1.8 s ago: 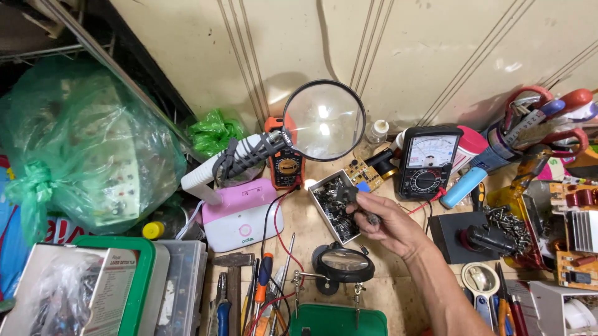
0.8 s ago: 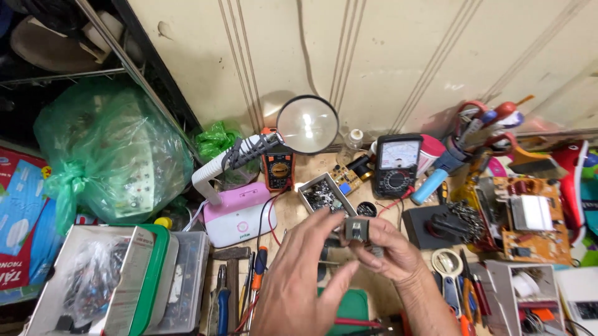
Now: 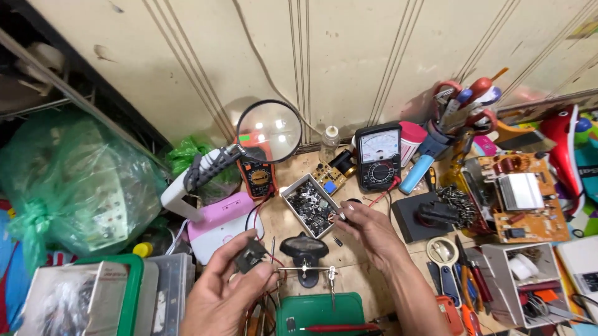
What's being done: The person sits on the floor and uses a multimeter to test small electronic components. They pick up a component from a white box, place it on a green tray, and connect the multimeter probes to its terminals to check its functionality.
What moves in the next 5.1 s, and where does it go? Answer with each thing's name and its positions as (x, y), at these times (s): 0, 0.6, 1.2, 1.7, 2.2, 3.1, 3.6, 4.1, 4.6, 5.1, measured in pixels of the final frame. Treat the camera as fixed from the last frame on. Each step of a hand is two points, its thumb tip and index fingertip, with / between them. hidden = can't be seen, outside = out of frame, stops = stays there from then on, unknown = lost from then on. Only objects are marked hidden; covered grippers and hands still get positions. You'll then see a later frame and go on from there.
black rectangular relay block: (249, 256) (245, 259) (254, 269) (257, 267) (258, 271) (264, 265) (264, 263) (255, 260) (259, 252) (254, 235)
left hand: (266, 265)/(254, 236) (234, 262)/(236, 244) (242, 266)/(246, 248) (245, 265)/(247, 248) (238, 266)/(248, 248) (255, 254)/(262, 236) (260, 257)/(263, 237) (247, 263)/(249, 242) (251, 252)/(254, 229) (249, 236)/(251, 219)
right hand: (345, 211)/(341, 205) (308, 213)/(312, 213) (318, 207)/(304, 205) (313, 204)/(306, 204) (314, 204)/(304, 204) (322, 206)/(316, 207) (320, 211)/(314, 213) (320, 215)/(315, 213) (317, 209)/(314, 205) (327, 203)/(313, 195)

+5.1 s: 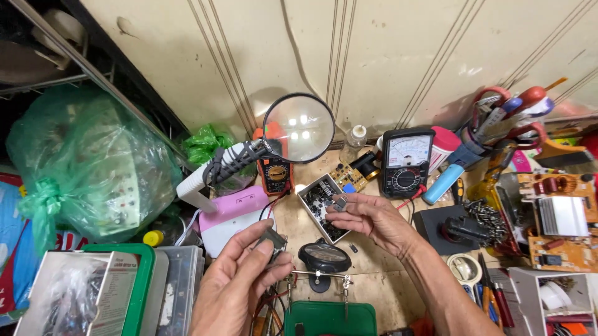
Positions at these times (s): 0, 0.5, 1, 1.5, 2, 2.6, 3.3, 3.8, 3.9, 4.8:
black rectangular relay block: (272, 241) (271, 242) (268, 244) hidden hidden (434, 257) (428, 261) (402, 230) (388, 222) hidden
small dark gray component: (339, 203) (357, 219) (364, 220) hidden hidden hidden hidden hidden hidden hidden
left hand: (268, 243)/(269, 223) (268, 247)/(268, 222) (264, 250)/(263, 222) (377, 208)/(376, 180) (338, 219)/(343, 209) (330, 222)/(331, 218) (341, 224)/(339, 223) (321, 205)/(321, 211) (320, 200)/(327, 201) (344, 206)/(345, 206)
right hand: (349, 210)/(334, 200) (368, 231)/(352, 208) (373, 213)/(368, 203) (410, 194)/(378, 184) (441, 231)/(434, 240) (410, 252)/(416, 243) (403, 256)/(414, 250) (376, 224)/(380, 246) (370, 217)/(368, 219) (415, 210)/(414, 197)

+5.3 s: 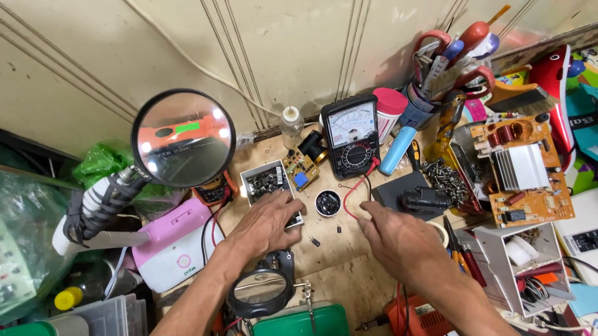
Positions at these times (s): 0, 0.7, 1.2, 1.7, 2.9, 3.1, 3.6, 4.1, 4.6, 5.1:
small white box full of electronic parts: (270, 193) (260, 200) (259, 205) stops
left hand: (297, 233)/(302, 215) (252, 244)/(253, 224) outside outside outside outside outside (71, 326)/outside outside outside
right hand: (361, 221)/(362, 209) (367, 229)/(363, 218) (404, 280)/(405, 208) (396, 310)/(396, 265) outside/(386, 315) outside/(387, 311) outside/(389, 311) outside/(388, 335) outside outside

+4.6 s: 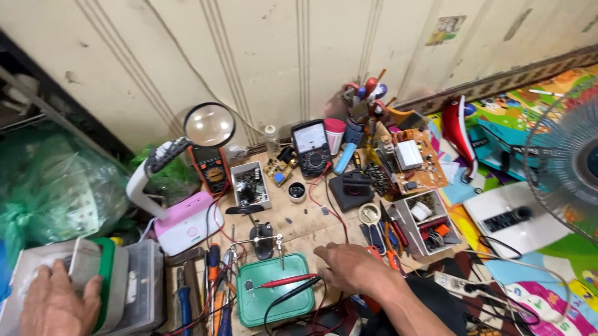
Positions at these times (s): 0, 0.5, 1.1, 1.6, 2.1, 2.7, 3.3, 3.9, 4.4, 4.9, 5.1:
shallow white cardboard box: (54, 271) (54, 271) (54, 271) (54, 271) (54, 271) (54, 271) (66, 300) (109, 294) (210, 284) (228, 300) (234, 296)
clear plastic bag of components: (42, 289) (42, 289) (42, 289) (42, 289) (42, 289) (42, 289) (57, 303) (10, 281) (312, 221) (339, 235) (345, 238)
left hand: (98, 280)/(54, 261) (90, 278)/(55, 265) (86, 279)/(57, 265) (28, 300)/(13, 290) (77, 293)/(51, 309) outside outside/(36, 313) (56, 324)/(61, 296) (159, 317)/(168, 289) (183, 322)/(186, 301) (188, 315)/(193, 290)
right hand: (321, 270)/(321, 262) (321, 276)/(317, 254) (326, 277)/(319, 254) (322, 274)/(317, 256) (321, 273)/(319, 256) (262, 262)/(260, 260) (68, 279)/(56, 272) (35, 238)/(40, 238) (318, 207)/(318, 211) (354, 229)/(357, 230) (358, 239)/(355, 238)

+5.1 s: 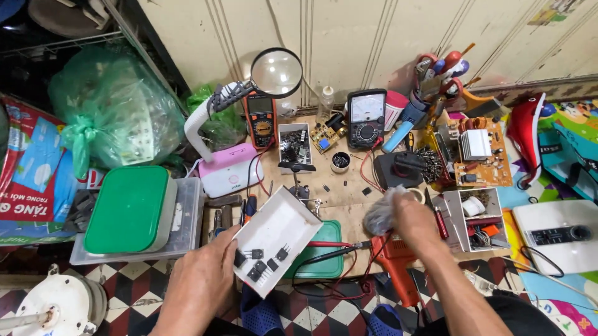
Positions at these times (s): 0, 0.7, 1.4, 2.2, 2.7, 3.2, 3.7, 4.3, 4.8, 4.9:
shallow white cardboard box: (276, 241) (278, 278) (316, 283) (315, 288) (315, 287) (315, 289) (325, 294) (356, 205) (360, 194) (351, 197)
small black square component: hidden hidden hidden (292, 261) (272, 259) hidden hidden (297, 248) stops
small black square component: hidden hidden hidden hidden hidden (305, 273) (299, 265) (290, 253) (292, 249) (289, 246)
left hand: (234, 247)/(239, 227) (255, 241)/(246, 252) (299, 278)/(288, 256) (296, 271)/(291, 258) (274, 270)/(268, 255) (308, 283)/(304, 270) (310, 274)/(315, 257) (300, 254)/(299, 242) (289, 247)/(291, 241) (288, 247)/(290, 236)
right hand: (397, 217)/(394, 215) (307, 256)/(307, 246) (336, 298)/(337, 280) (337, 306)/(339, 286) (339, 308)/(341, 285) (338, 309)/(339, 285) (341, 316)/(341, 291) (374, 228)/(375, 220) (375, 216)/(388, 214) (369, 214)/(374, 216)

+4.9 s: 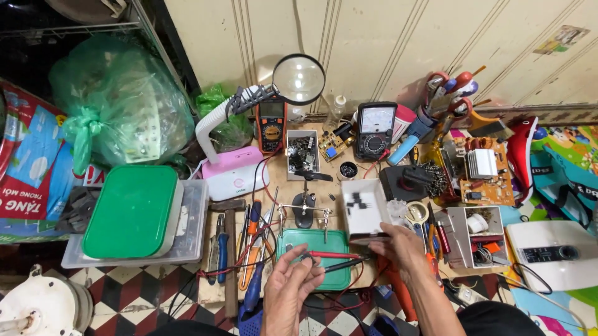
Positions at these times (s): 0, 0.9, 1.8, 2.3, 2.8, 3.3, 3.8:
shallow white cardboard box: (365, 209) (339, 184) stops
small black square component: (321, 260) (325, 260) (343, 265) (348, 247) (334, 247) (335, 247) hidden
small black square component: (306, 258) (315, 269) hidden hidden (304, 268) (303, 267) (310, 264)
left hand: (307, 258)/(305, 246) (330, 269)/(325, 248) (297, 263)/(313, 260) (290, 268)/(286, 253) (315, 273)/(304, 260) (312, 272)/(302, 259) (312, 267)/(310, 261)
right hand: (383, 227)/(385, 228) (339, 267)/(333, 256) (351, 268)/(347, 263) (349, 250)/(349, 240) (337, 254)/(343, 237) (339, 276)/(335, 264) (334, 247)/(337, 234)

